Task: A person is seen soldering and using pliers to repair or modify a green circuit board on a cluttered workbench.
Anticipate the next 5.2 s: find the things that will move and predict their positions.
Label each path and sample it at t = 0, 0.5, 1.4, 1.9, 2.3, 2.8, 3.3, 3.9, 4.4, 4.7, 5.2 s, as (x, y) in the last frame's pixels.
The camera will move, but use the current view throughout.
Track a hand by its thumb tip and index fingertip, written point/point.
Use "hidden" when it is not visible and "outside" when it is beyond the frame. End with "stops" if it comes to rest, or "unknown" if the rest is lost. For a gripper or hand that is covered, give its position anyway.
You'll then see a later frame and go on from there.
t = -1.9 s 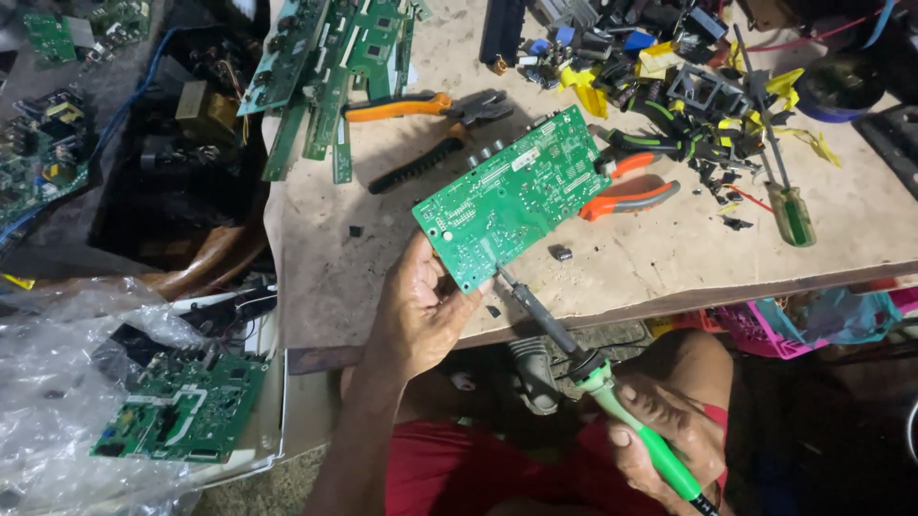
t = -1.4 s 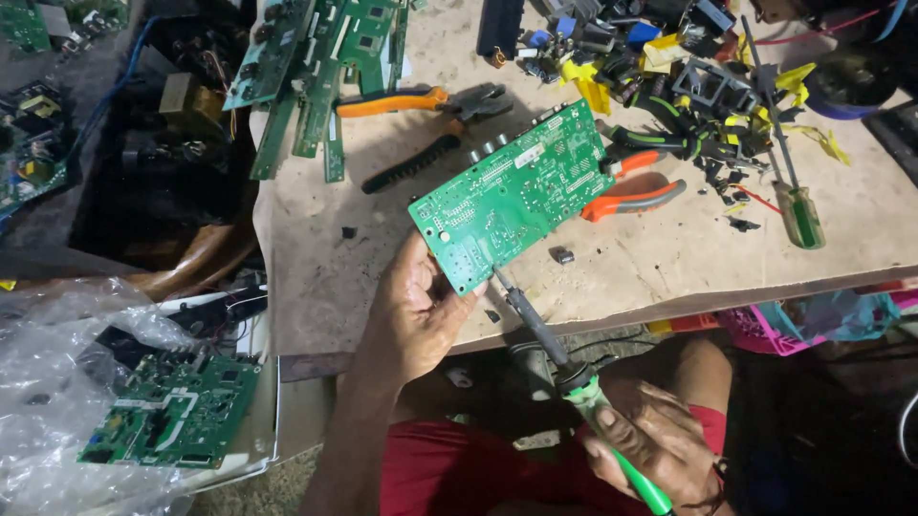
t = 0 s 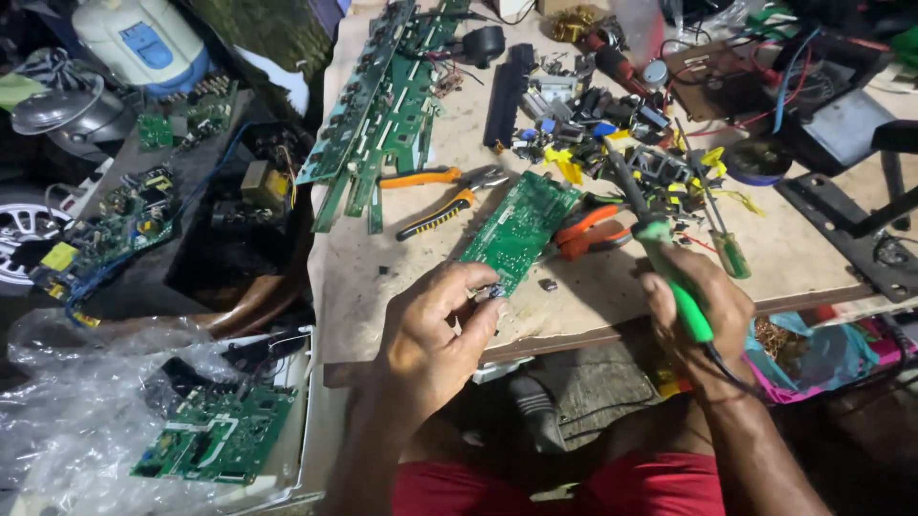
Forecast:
green-handled soldering iron: (653, 235) (649, 217) (613, 279) (620, 278) (608, 276) (585, 290) (635, 289) (660, 226) (664, 230) (693, 222) outside
small black and silver connector: (491, 291) (513, 279) (550, 288) (558, 302) (551, 294) (554, 309) (511, 290) (529, 286) (541, 283) (508, 275) (463, 278)
left hand: (496, 306)/(496, 279) (514, 291)/(511, 265) (534, 302)/(540, 297) (558, 316)/(561, 318) (550, 298)/(550, 319) (552, 320)/(564, 309) (515, 303)/(514, 280) (528, 299)/(528, 269) (540, 300)/(540, 271) (509, 282)/(509, 260) (467, 286)/(461, 269)
right hand: (650, 276)/(662, 249) (648, 248)/(659, 222) (568, 326)/(602, 322) (574, 340)/(611, 324) (572, 321)/(608, 311) (560, 331)/(580, 330) (605, 342)/(638, 328) (650, 276)/(661, 248) (651, 273)/(667, 250) (699, 261)/(718, 241) outside

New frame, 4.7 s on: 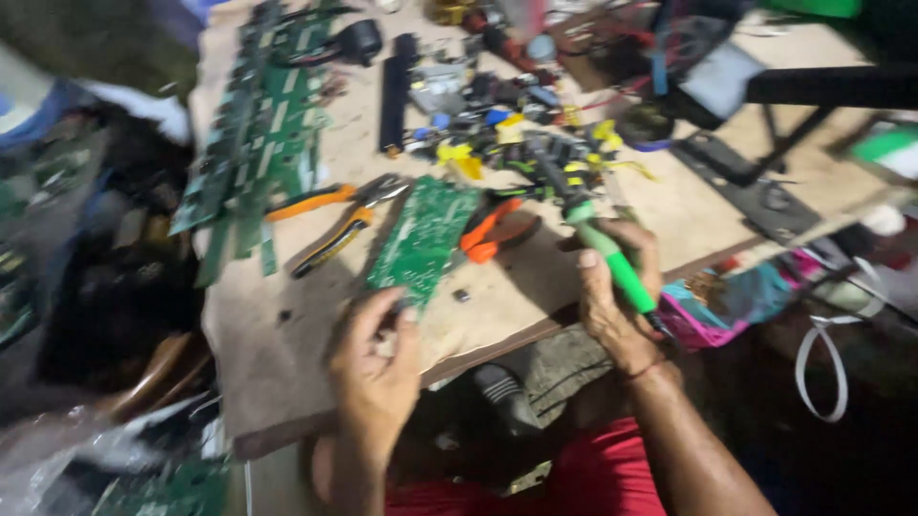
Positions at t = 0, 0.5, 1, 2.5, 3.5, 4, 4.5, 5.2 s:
green-handled soldering iron: (579, 214) (891, 246) outside hidden hidden hidden hidden hidden
small black and silver connector: (403, 305) (372, 306) (370, 310) (378, 305) (361, 311) (365, 314) (371, 312) (373, 318)
red-orange needle-nose pliers: (478, 244) (478, 244) (478, 244) (482, 249) (426, 385) stops
left hand: (406, 312)/(401, 289) (378, 314)/(369, 296) (379, 315)/(367, 295) (388, 315)/(376, 291) (372, 318)/(358, 305) (377, 323)/(367, 309) (376, 327)/(370, 310) (380, 324)/(373, 314)
right hand: (591, 253)/(608, 228) outside outside (494, 260)/(485, 228) (429, 422)/(407, 406) (422, 418)/(401, 408) (424, 418)/(399, 411) (421, 419)/(399, 418)

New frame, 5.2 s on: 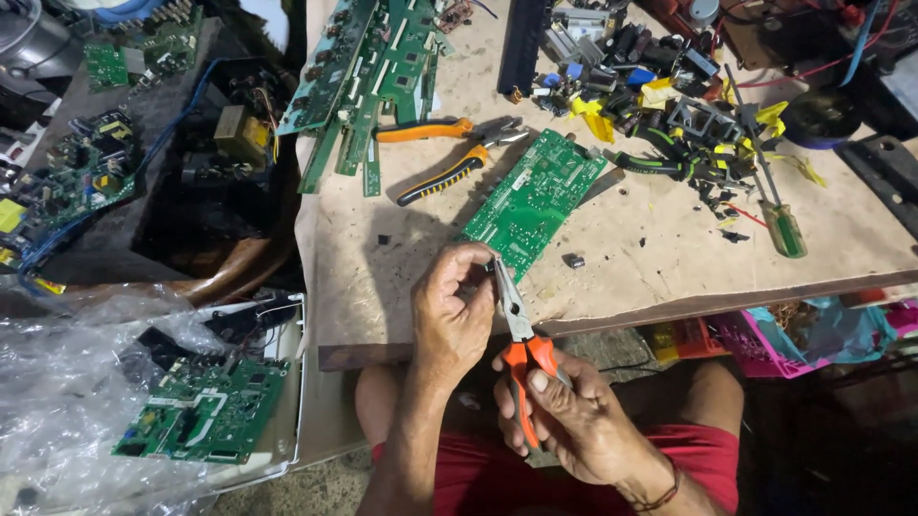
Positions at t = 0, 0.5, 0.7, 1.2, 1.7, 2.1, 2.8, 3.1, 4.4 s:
red-orange needle-nose pliers: (526, 345) (534, 351) (543, 355) (529, 359) stops
right hand: (534, 380)/(499, 373) (567, 388)/(497, 379) (575, 393)/(512, 373) (555, 399)/(504, 380) (554, 395)/(506, 377) (555, 388)/(512, 373) (549, 375)/(497, 374) (535, 393)/(489, 400) (533, 379)/(502, 381)

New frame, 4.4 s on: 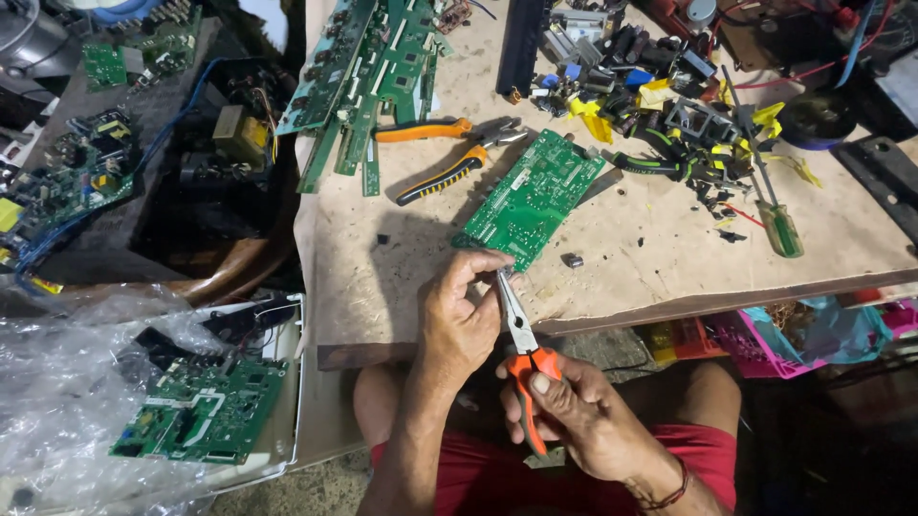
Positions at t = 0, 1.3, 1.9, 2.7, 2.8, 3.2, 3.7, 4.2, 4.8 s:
small black and silver connector: (505, 271) (534, 296) (570, 337) (569, 356) (570, 355) (566, 350) (552, 344) (573, 367) (578, 365)
red-orange needle-nose pliers: (529, 357) (626, 344) (648, 371) (651, 399) (651, 398) (656, 390) (664, 400) (665, 464) (642, 461)
left hand: (508, 275)/(507, 265) (542, 316)/(524, 296) (585, 351)/(572, 333) (573, 376)/(566, 347) (574, 377)/(565, 349) (570, 368)/(564, 342) (556, 361)/(543, 336) (574, 380)/(564, 362) (571, 383)/(575, 352)
right hand: (533, 378)/(502, 379) (634, 374)/(640, 310) (657, 390)/(669, 329) (648, 422)/(645, 355) (652, 422)/(646, 353) (646, 409)/(673, 343) (655, 426)/(673, 356) (700, 508)/(628, 498) (685, 498)/(617, 499)

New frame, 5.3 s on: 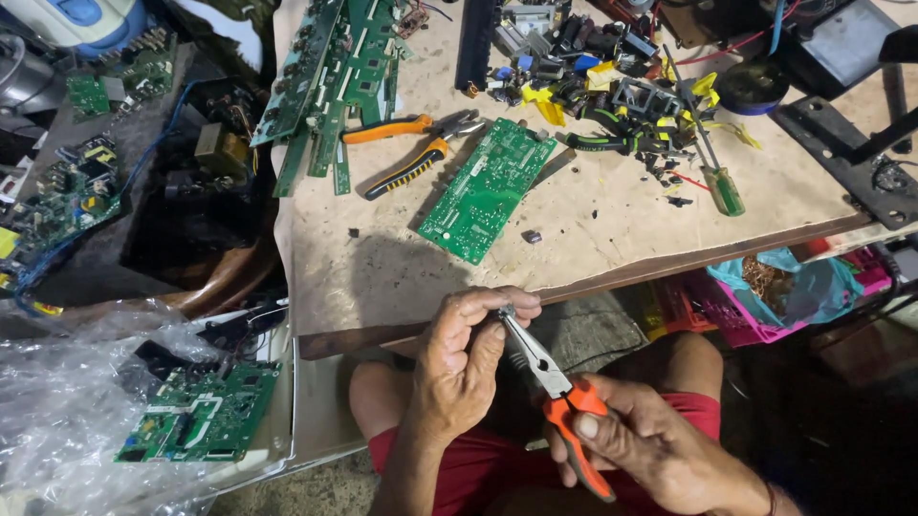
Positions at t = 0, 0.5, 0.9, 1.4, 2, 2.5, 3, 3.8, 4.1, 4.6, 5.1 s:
small black and silver connector: (505, 311) (500, 312) (504, 312) (499, 309) (498, 310) (499, 313) (495, 314) (472, 303) (471, 302) (473, 304) (454, 297)
red-orange needle-nose pliers: (567, 397) (556, 402) (561, 403) (555, 401) (561, 398) (560, 397) (562, 401) (627, 267) (599, 199) (599, 198) (608, 200)
left hand: (499, 325)/(508, 304) (491, 322)/(509, 303) (494, 324)/(507, 304) (491, 320)/(507, 301) (490, 322)/(507, 302) (491, 323)/(511, 308) (490, 326)/(505, 306) (471, 321)/(479, 294) (466, 320)/(477, 288) (472, 318)/(483, 291) (453, 309)/(449, 294)
right hand: (581, 426)/(561, 449) (571, 434)/(530, 445) (573, 433)/(543, 442) (567, 433)/(538, 448) (584, 420)/(547, 437) (572, 420)/(549, 437) (584, 417)/(536, 419) (623, 291)/(628, 279) (594, 217)/(602, 180) (581, 212)/(603, 177) (666, 209)/(660, 196)

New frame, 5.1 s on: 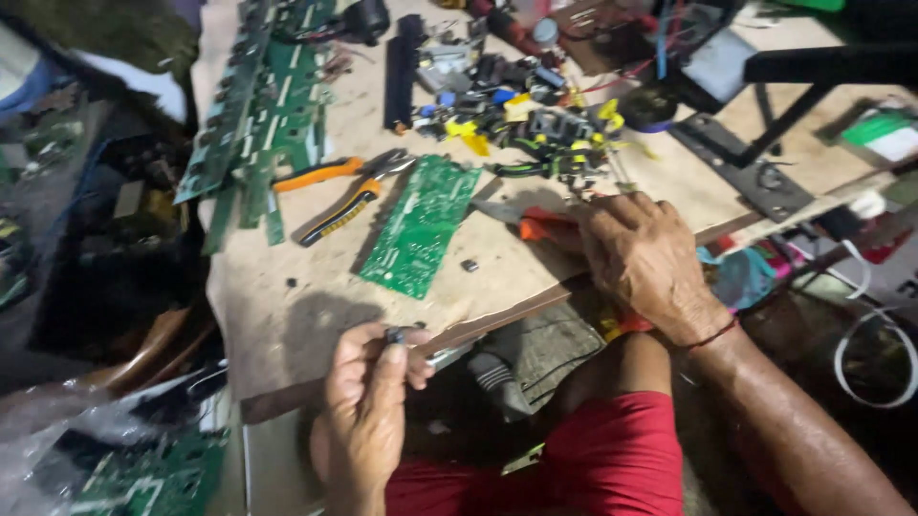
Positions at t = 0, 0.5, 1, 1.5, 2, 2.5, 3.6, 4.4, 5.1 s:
green-handled soldering iron: hidden outside outside outside (555, 365) (530, 358) (497, 352) stops
small black and silver connector: (394, 337) (393, 308) (413, 314) (427, 303) (396, 339) (402, 304) (403, 305) (404, 308) (411, 303)
left hand: (394, 350)/(389, 334) (399, 321)/(387, 303) (415, 325)/(405, 305) (426, 315)/(420, 294) (399, 349)/(393, 334) (402, 317)/(398, 295) stops
right hand: (586, 228)/(578, 216) (865, 217)/(852, 199) outside outside (588, 391)/(583, 371) (554, 390)/(558, 367) (513, 383)/(513, 370) (507, 387)/(510, 384) (507, 386)/(509, 378)

